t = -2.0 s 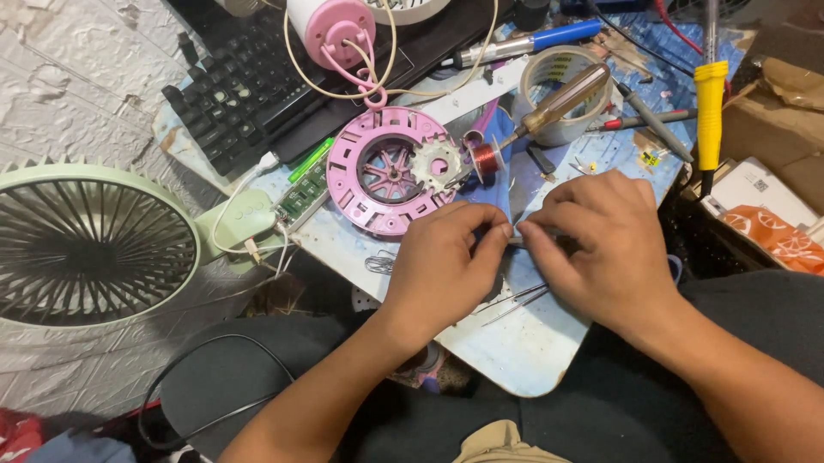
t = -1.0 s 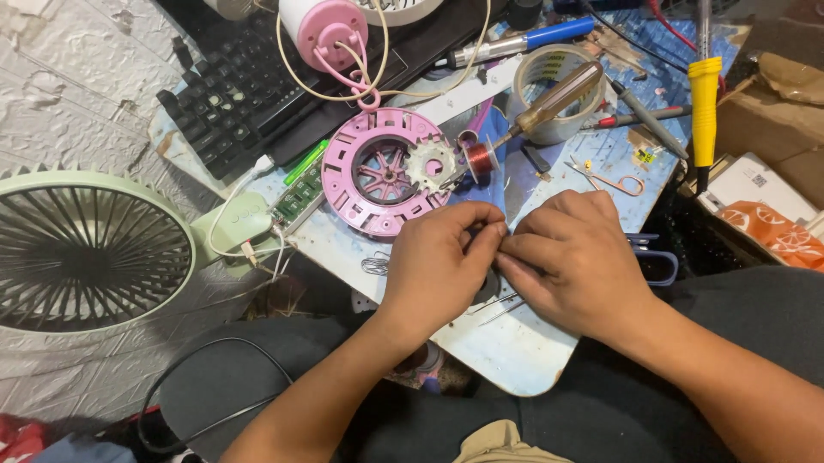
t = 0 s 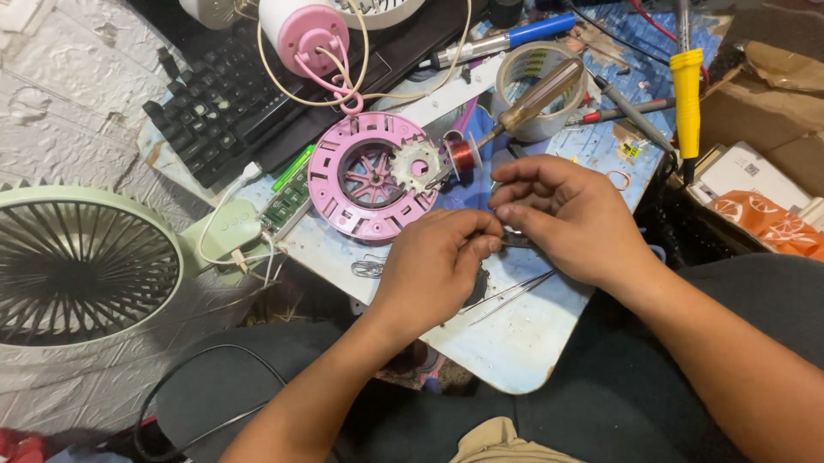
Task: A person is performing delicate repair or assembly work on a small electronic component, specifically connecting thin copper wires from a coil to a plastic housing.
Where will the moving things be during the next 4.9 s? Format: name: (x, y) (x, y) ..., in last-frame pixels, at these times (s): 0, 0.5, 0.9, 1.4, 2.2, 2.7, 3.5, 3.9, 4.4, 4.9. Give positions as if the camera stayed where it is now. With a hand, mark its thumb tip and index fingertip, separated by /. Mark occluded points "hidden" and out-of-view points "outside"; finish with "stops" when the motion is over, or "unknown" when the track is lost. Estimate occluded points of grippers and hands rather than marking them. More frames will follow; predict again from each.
left hand: (490, 239)/(498, 241) (491, 237)/(496, 240) (487, 228)/(492, 229) (490, 229)/(496, 225) (480, 244)/(488, 251) (485, 243)/(486, 255) (480, 244)/(486, 252) stops
right hand: (506, 211)/(495, 179) (518, 208)/(514, 184) (514, 217)/(521, 186) (505, 220)/(518, 194) (503, 230)/(499, 202) (505, 226)/(501, 202) (510, 219)/(508, 191) (506, 221)/(501, 216) (505, 229)/(504, 190) (510, 226)/(515, 189)

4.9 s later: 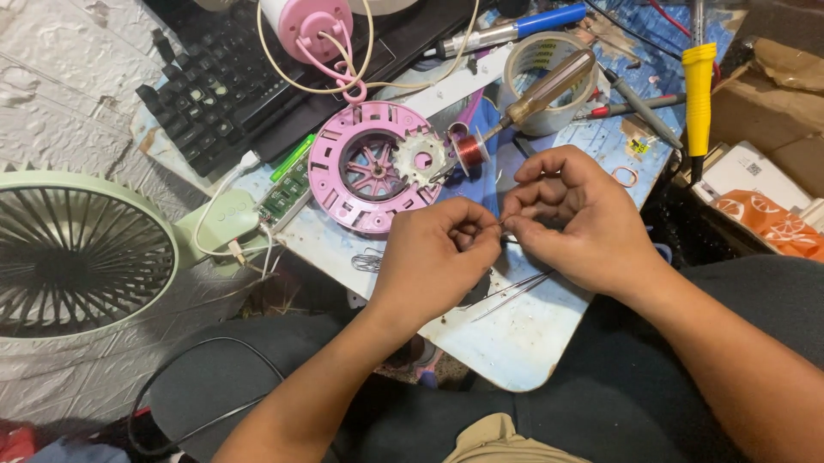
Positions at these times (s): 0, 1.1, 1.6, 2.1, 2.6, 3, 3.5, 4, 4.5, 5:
left hand: (490, 238)/(494, 244) (487, 239)/(478, 260) (488, 237)/(466, 259) (493, 231)/(479, 256) (494, 232)/(480, 258) (492, 234)/(486, 257) (494, 234)/(499, 246) (498, 232)/(492, 255) stops
right hand: (516, 222)/(523, 184) (502, 227)/(502, 216) (505, 228)/(501, 219) (505, 221)/(506, 212) (506, 220)/(510, 217) (521, 226)/(516, 216) (527, 229)/(518, 215) (513, 221)/(516, 220) (514, 233)/(512, 216) (511, 219)/(517, 221)

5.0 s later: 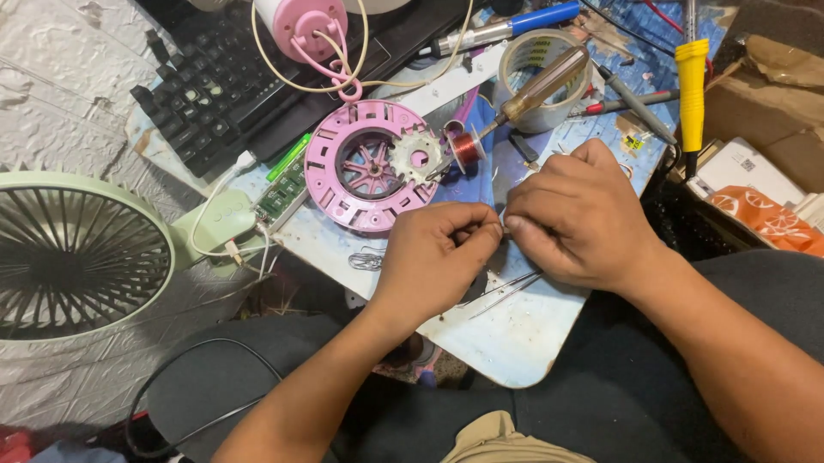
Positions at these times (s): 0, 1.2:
left hand: (492, 230)/(490, 250) (493, 234)/(498, 236)

